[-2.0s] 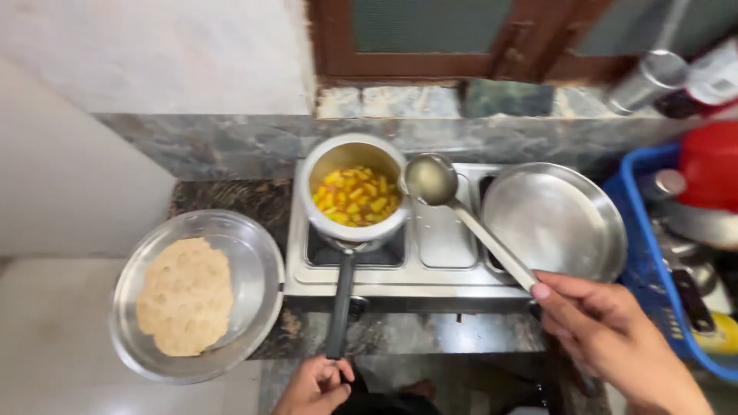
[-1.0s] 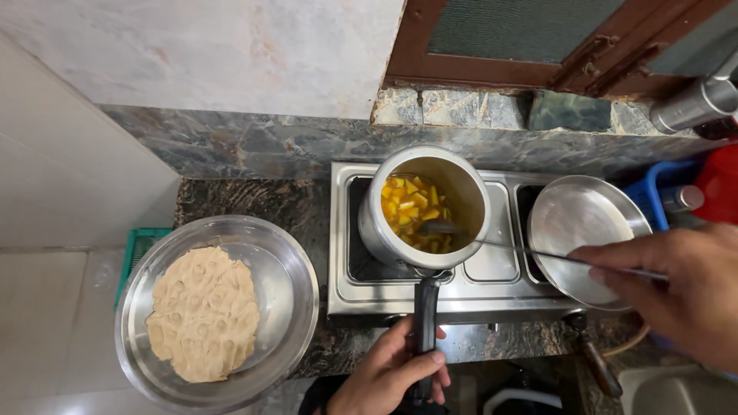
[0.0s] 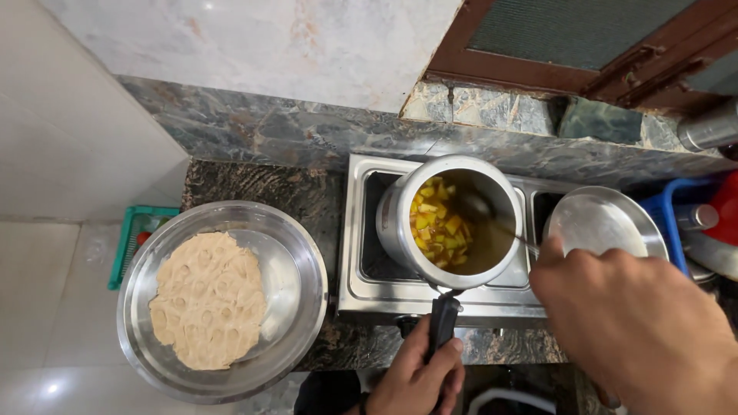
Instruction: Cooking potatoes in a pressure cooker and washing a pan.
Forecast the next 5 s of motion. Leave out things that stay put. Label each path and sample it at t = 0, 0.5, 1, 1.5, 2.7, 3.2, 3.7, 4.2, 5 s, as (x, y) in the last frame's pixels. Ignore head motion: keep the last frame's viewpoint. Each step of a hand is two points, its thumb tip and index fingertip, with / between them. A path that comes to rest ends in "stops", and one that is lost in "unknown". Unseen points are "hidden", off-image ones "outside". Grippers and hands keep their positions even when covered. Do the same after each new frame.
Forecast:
steel ladle: (494, 221) (499, 246) (490, 199) (465, 219) (498, 223) (481, 217) (466, 218) (474, 233) (475, 233)
pressure cooker with black handle: (450, 225) (447, 216) (456, 217) (455, 214) (475, 220) stops
left hand: (461, 346)/(460, 335) (468, 334)/(468, 318) (467, 339)/(466, 300) (468, 337)/(467, 301) (396, 332)/(381, 300) unknown
right hand: (573, 291)/(563, 240) (580, 247)/(547, 241) (556, 218)/(565, 220) (548, 209)/(525, 202) (585, 243)/(577, 241) (561, 247)/(542, 237) (549, 291)/(527, 247) (561, 277)/(535, 256) (555, 266)/(540, 254)

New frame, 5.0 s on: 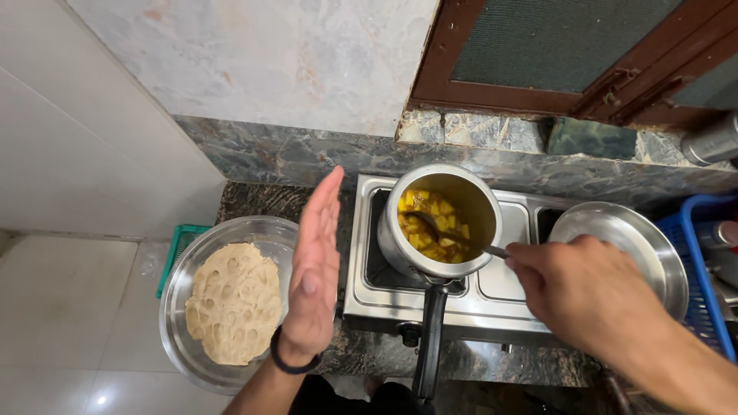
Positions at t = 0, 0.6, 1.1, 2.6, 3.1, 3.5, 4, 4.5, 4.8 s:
steel ladle: (452, 237) (456, 239) (460, 235) hidden (526, 236) (495, 243) outside outside outside
left hand: (317, 274)/(329, 175) (339, 248)/(354, 161) (337, 243)/(350, 160) (318, 182)/(440, 134) unknown

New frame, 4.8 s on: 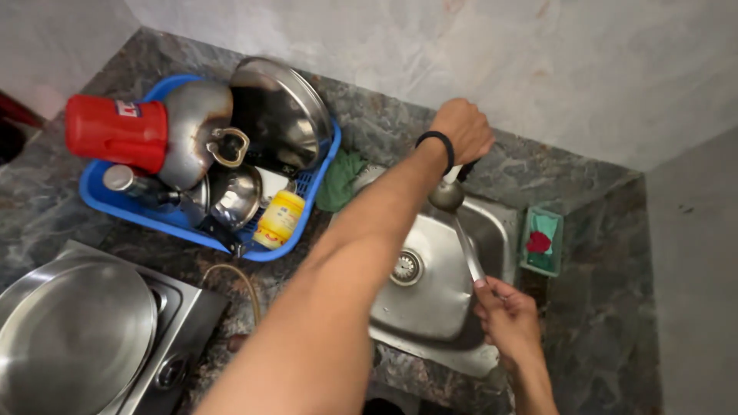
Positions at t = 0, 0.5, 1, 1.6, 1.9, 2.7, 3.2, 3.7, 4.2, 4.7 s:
steel ladle: (460, 231) (459, 229) (458, 226) (447, 247) (389, 254) outside outside outside outside (445, 260)
white tap handle: (467, 141) (462, 144) (461, 142) (451, 156) (443, 167) stops
left hand: (490, 140)/(466, 142) (474, 141)/(458, 146) (478, 140)/(461, 140) (466, 155)/(488, 134) (342, 338)/(326, 300) outside outside outside outside (434, 192)/(440, 147)
right hand: (478, 283)/(474, 280) (478, 278)/(473, 275) (479, 274)/(474, 273) (469, 290)/(466, 287) (442, 317)/(440, 309) outside outside outside outside (469, 318)/(468, 319)

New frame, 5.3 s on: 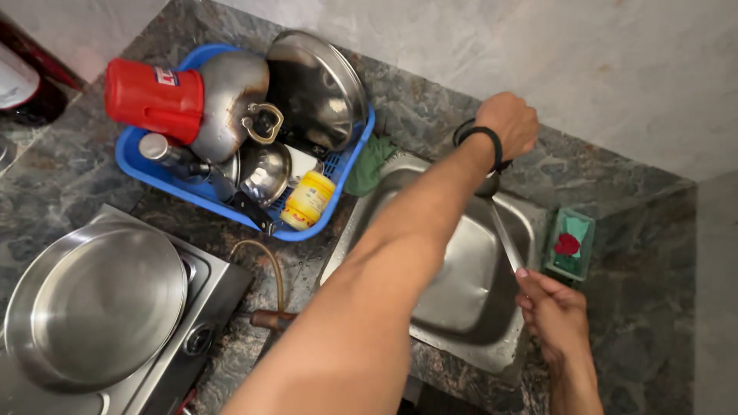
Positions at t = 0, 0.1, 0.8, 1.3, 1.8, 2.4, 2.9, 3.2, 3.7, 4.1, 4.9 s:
steel ladle: (500, 226) (498, 225) (496, 225) (495, 234) (434, 248) (88, 413) outside outside outside outside outside
white tap handle: (511, 129) (508, 130) (506, 132) (499, 144) (488, 165) hidden hidden hidden hidden hidden hidden
left hand: (525, 136)/(508, 138) (522, 133)/(509, 135) (514, 133)/(500, 133) (517, 148)/(531, 143) (376, 315)/(368, 281) outside outside outside outside outside outside
right hand: (522, 275)/(515, 274) (520, 275)/(514, 275) (519, 272)/(514, 271) (520, 285)/(515, 282) (485, 316)/(481, 309) outside/(211, 411) outside outside outside outside outside

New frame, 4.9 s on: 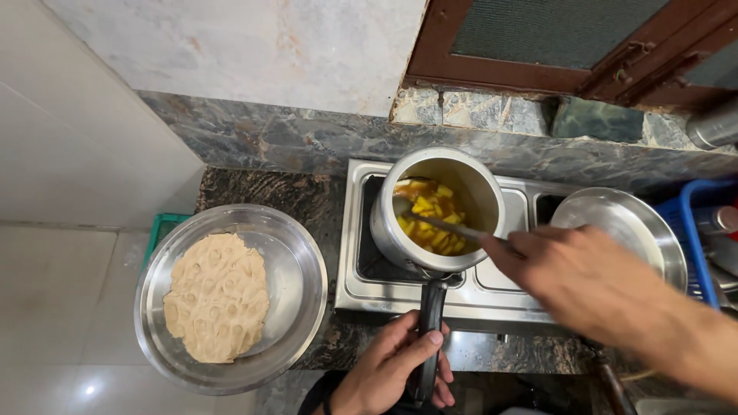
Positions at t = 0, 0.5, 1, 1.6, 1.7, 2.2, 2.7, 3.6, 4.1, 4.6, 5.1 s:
steel ladle: (436, 224) (460, 230) (496, 217) (480, 218) (472, 221) (469, 220) (470, 227) (469, 208) (456, 217) (445, 241) (451, 206)
right hand: (545, 257)/(506, 229) (577, 258)/(538, 237) (566, 275)/(555, 231) (569, 267)/(576, 244) (566, 274)/(573, 264) (565, 275)/(558, 245) (551, 238)/(539, 222) (562, 261)/(526, 212) (528, 253)/(531, 250) (536, 267)/(519, 245) (536, 251)/(519, 224)

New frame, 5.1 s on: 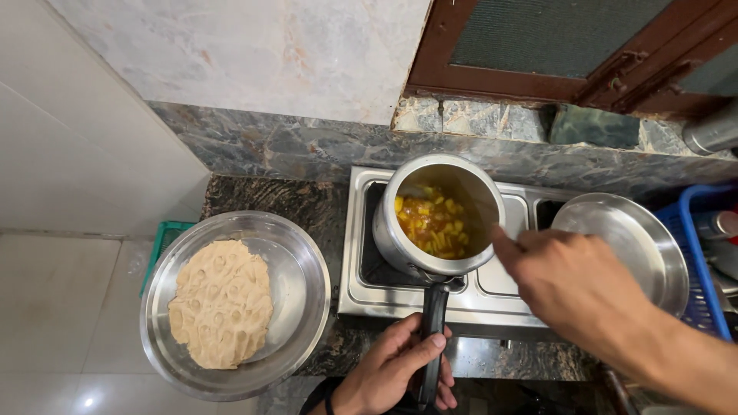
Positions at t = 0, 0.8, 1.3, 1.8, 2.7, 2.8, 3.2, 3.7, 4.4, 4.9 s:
steel ladle: (452, 207) (462, 226) (454, 212) (465, 208) (503, 218) (502, 229) (527, 244) (516, 240) (508, 239) (518, 240)
pressure cooker with black handle: (439, 220) (439, 219) (439, 221) (441, 219) (459, 216) (462, 218) (468, 219) (468, 215) (449, 209) (452, 213)
left hand: (438, 336)/(448, 339) (439, 335)/(448, 340) (436, 335)/(447, 340) (438, 338)/(448, 345) (448, 350)/(452, 340) (447, 348)/(453, 340) (450, 347)/(458, 342) (449, 343)/(457, 336) (445, 341)/(450, 347) (450, 352)/(451, 349)
right hand: (536, 251)/(519, 225) (526, 255)/(528, 257) (560, 273)/(524, 231) (553, 267)/(524, 237) (620, 277)/(580, 240) (623, 295)/(588, 263) (617, 314)/(601, 290) (600, 316)/(596, 296) (576, 327)/(581, 310) (535, 302)/(525, 303)

